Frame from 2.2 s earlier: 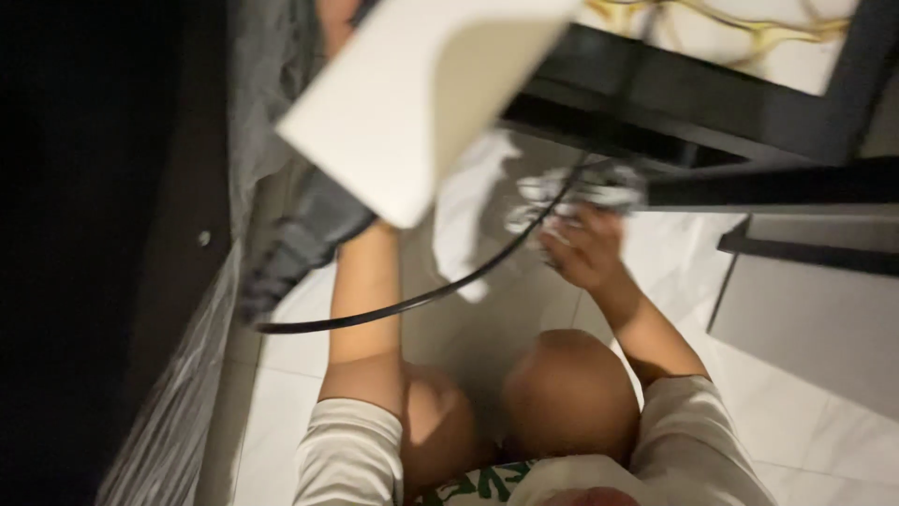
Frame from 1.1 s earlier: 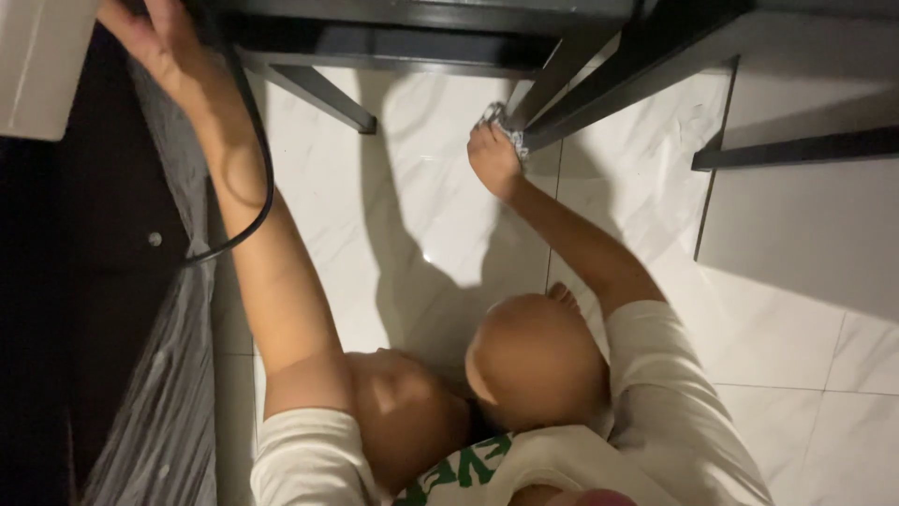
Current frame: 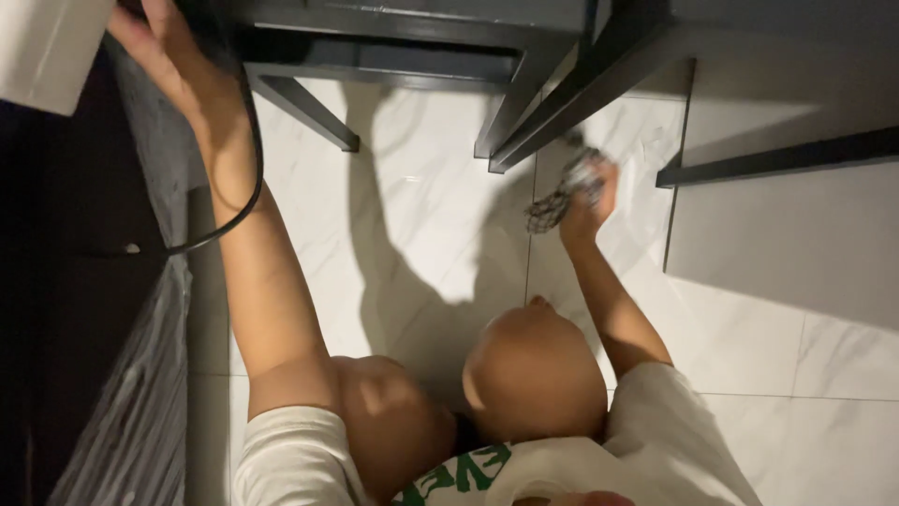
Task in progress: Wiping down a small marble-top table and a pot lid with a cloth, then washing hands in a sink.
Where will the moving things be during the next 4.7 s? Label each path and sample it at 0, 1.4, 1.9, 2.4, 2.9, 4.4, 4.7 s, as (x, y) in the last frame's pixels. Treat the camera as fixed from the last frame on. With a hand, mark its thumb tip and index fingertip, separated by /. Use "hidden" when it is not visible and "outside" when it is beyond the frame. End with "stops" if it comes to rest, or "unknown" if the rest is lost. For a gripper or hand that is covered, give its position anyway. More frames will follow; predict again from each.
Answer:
black-and-white checkered cloth: (567, 191) (528, 174) (528, 171) (550, 148) (522, 168) (548, 168) (655, 184)
left hand: (161, 19)/outside (164, 3)/outside outside outside outside (187, 12)/outside (194, 2)/outside
right hand: (577, 171)/(585, 157) (584, 118)/(566, 100) (556, 101)/(541, 97) (572, 47)/(555, 51) (562, 89)/(537, 88) (604, 115)/(583, 102) (747, 186)/(706, 137)

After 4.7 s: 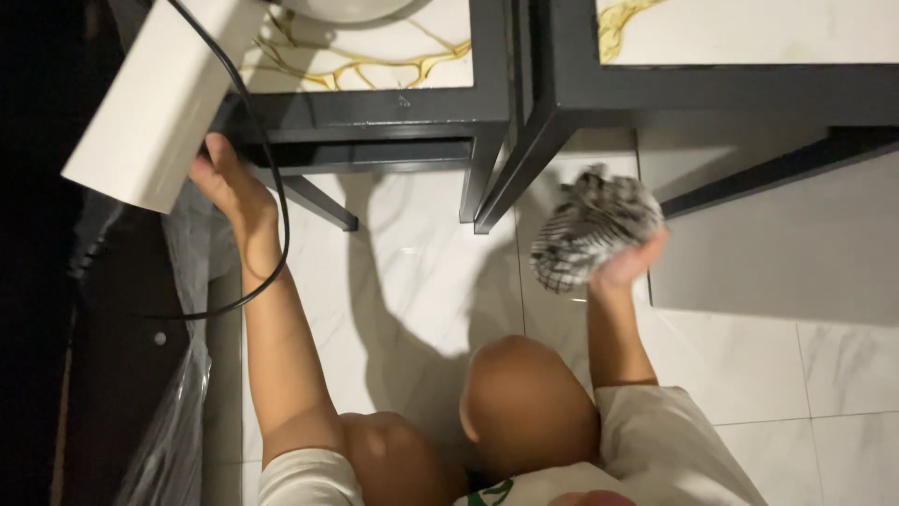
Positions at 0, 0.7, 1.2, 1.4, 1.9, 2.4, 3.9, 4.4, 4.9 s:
black-and-white checkered cloth: (593, 228) (663, 94) outside (865, 99) (590, 99) (508, 183) (466, 245) (444, 215) (505, 237)
left hand: (210, 136)/(196, 114) (197, 138)/(186, 105) (195, 131)/(169, 108) (196, 132)/(172, 105) (219, 134)/(207, 113) (228, 101)/(194, 71) (210, 140)/(183, 125) (402, 219)/(443, 200) (510, 303)/(509, 225)
right hand: (664, 220)/(624, 186) (589, 128)/(621, 97) outside (838, 119)/(898, 115) (511, 138)/(526, 124) (492, 213)/(489, 201) (487, 243)/(466, 233) (474, 219)/(474, 208) (496, 285)/(505, 259)

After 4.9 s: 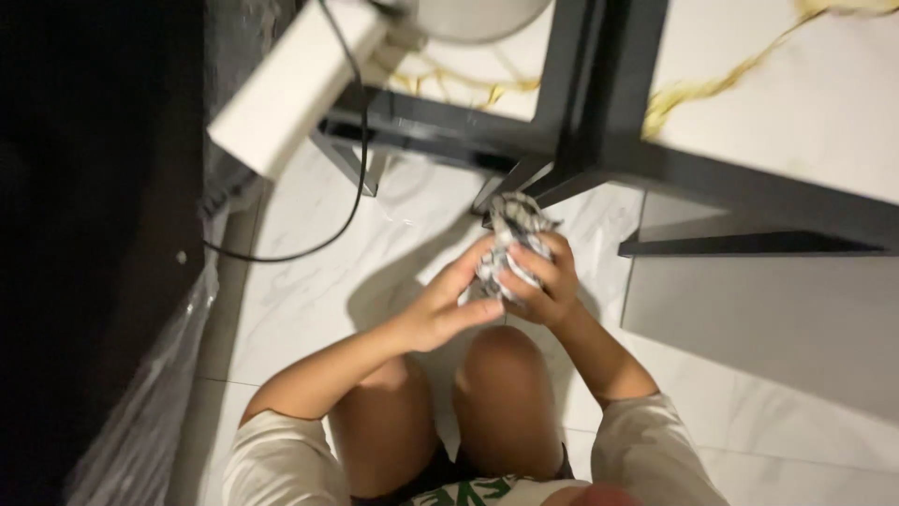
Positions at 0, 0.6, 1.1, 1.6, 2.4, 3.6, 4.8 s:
black-and-white checkered cloth: (508, 250) (604, 12) outside outside (854, 17) (897, 106) (465, 269)
left hand: (500, 306)/(514, 242) (627, 203)/(645, 123) (630, 221)/(640, 129) (628, 228)/(640, 129) (610, 218)/(599, 121) (604, 216)/(602, 131) (449, 271)/(412, 256)
right hand: (490, 286)/(503, 268) (579, 67)/(594, 9) outside (895, 45)/outside (803, 49)/outside (851, 132)/(888, 82) (474, 269)/(475, 243)

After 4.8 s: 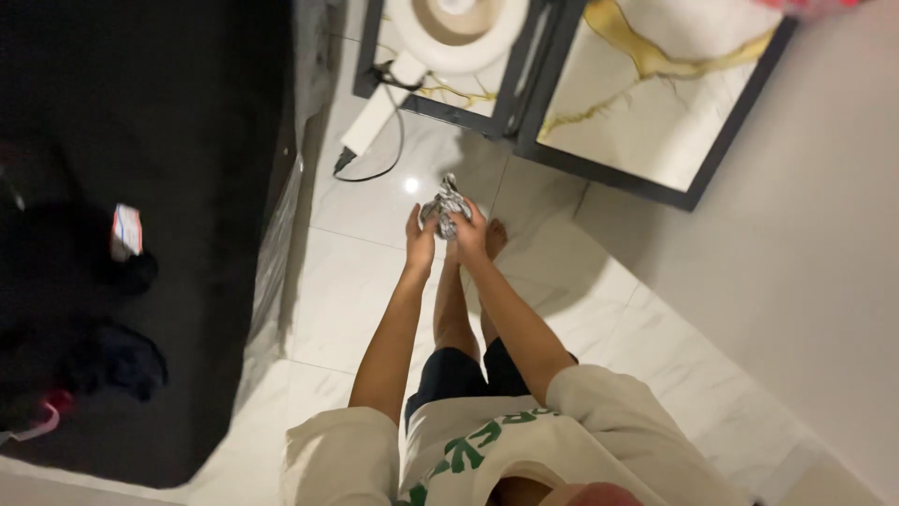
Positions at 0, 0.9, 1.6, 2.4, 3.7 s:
black-and-white checkered cloth: (447, 209) (334, 340) (153, 455) outside outside
left hand: (436, 213)/(419, 199) (314, 349)/(315, 321) (136, 465)/(139, 443) outside outside
right hand: (451, 210)/(456, 193) (329, 340)/(315, 312) (147, 459)/(123, 447) outside outside

